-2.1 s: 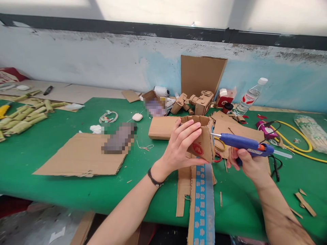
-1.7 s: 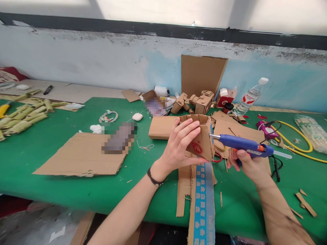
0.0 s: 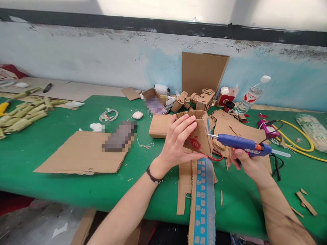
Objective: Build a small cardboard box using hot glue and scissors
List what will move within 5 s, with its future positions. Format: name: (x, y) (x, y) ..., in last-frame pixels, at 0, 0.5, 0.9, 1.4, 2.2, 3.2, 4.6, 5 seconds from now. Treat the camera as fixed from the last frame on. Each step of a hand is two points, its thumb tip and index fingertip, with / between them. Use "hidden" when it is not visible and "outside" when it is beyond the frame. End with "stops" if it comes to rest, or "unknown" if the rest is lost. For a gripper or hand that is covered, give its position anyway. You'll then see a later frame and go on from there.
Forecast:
folded cardboard box with red and blue print: (197, 133) (197, 133) (195, 131) (194, 130) (194, 131) (191, 127) stops
blue hot glue gun: (242, 144) (241, 145) (239, 146) (239, 146) (239, 146) (237, 147) stops
left hand: (208, 159)/(196, 124) (208, 158)/(194, 124) (206, 157)/(192, 122) (204, 154)/(188, 120) (205, 157)/(191, 121) (201, 153)/(183, 117) stops
right hand: (232, 149)/(234, 163) (230, 150)/(234, 163) (228, 150)/(236, 165) (228, 150)/(237, 165) (228, 149)/(236, 165) (227, 151)/(235, 167) (226, 151)/(228, 160) (226, 151)/(227, 163)

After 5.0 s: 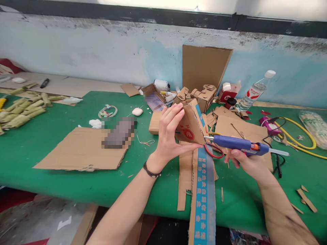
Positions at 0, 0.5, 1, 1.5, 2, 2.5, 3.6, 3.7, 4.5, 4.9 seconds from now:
folded cardboard box with red and blue print: (192, 122) (189, 120) (190, 121) (193, 125) (190, 123) (188, 121) (202, 136) (202, 135) (210, 140) (215, 143)
blue hot glue gun: (238, 145) (237, 145) (238, 145) (240, 144) (239, 145) (238, 145) (232, 131) (232, 130) (241, 136) (241, 136)
left hand: (202, 151)/(183, 112) (198, 145)/(177, 108) (201, 147)/(179, 110) (204, 153)/(186, 115) (202, 150)/(181, 111) (201, 148)/(178, 108) (214, 164)/(196, 121) (213, 161)/(194, 118) (210, 163)/(200, 120) (211, 168)/(210, 133)
right hand: (228, 148)/(229, 160) (227, 149)/(226, 159) (228, 148)/(226, 159) (230, 148)/(236, 161) (228, 148)/(232, 161) (228, 150)/(235, 158) unknown

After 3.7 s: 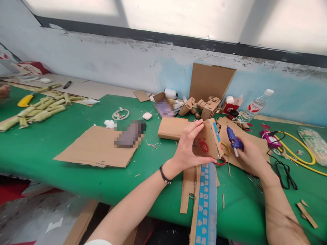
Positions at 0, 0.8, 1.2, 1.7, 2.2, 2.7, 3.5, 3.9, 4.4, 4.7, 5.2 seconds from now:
folded cardboard box with red and blue print: (208, 141) (215, 145) (219, 149) (220, 148) (220, 149) (219, 149) (216, 150) (218, 150) (236, 143) (229, 145) (217, 150)
blue hot glue gun: (234, 140) (242, 143) stops
left hand: (217, 166)/(203, 125) (214, 166)/(207, 127) (216, 170)/(215, 140) (215, 172)/(217, 143) (215, 170)/(216, 144) (215, 173)/(210, 134) (215, 172)/(213, 134) (216, 179)/(211, 130) (220, 169)/(221, 138) (222, 175)/(220, 136) (215, 164)/(214, 131)
right hand: (233, 146)/(231, 139) (226, 167)/(226, 138) (229, 167)/(223, 144) (225, 168)/(224, 147) (224, 166)/(223, 147) (223, 169)/(224, 144) (221, 170)/(221, 143) (221, 175)/(224, 142) (216, 156)/(238, 139) (224, 158)/(246, 133) (237, 170)/(229, 132)

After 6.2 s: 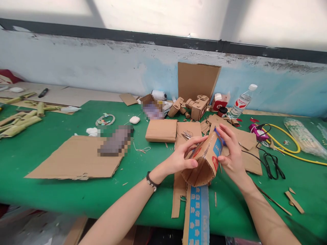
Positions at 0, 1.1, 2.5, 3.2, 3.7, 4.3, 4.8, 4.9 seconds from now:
right hand: (217, 161)/(217, 128) (216, 161)/(216, 129) (215, 161)/(214, 133) (215, 165)/(212, 140) (215, 169)/(211, 144) (213, 177)/(209, 149) (209, 177)/(206, 154) (206, 177)/(205, 156)

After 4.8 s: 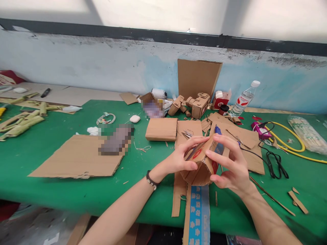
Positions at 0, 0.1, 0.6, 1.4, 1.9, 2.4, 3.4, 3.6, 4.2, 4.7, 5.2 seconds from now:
right hand: (209, 177)/(206, 153) (206, 177)/(205, 155) (209, 170)/(202, 161) (229, 160)/(226, 146) (236, 138)/(236, 136) (246, 133)/(240, 145) (226, 149)/(216, 134) (225, 150)/(215, 135) (225, 153)/(213, 139) (226, 161)/(211, 145) (226, 152)/(214, 136)

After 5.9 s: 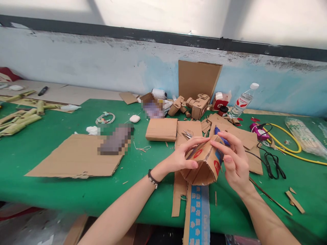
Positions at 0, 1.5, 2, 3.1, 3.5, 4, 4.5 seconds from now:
right hand: (225, 156)/(211, 141) (231, 165)/(219, 144) (220, 164)/(209, 145) (222, 173)/(205, 156) (222, 170)/(208, 149) (218, 177)/(202, 159) (219, 171)/(212, 149)

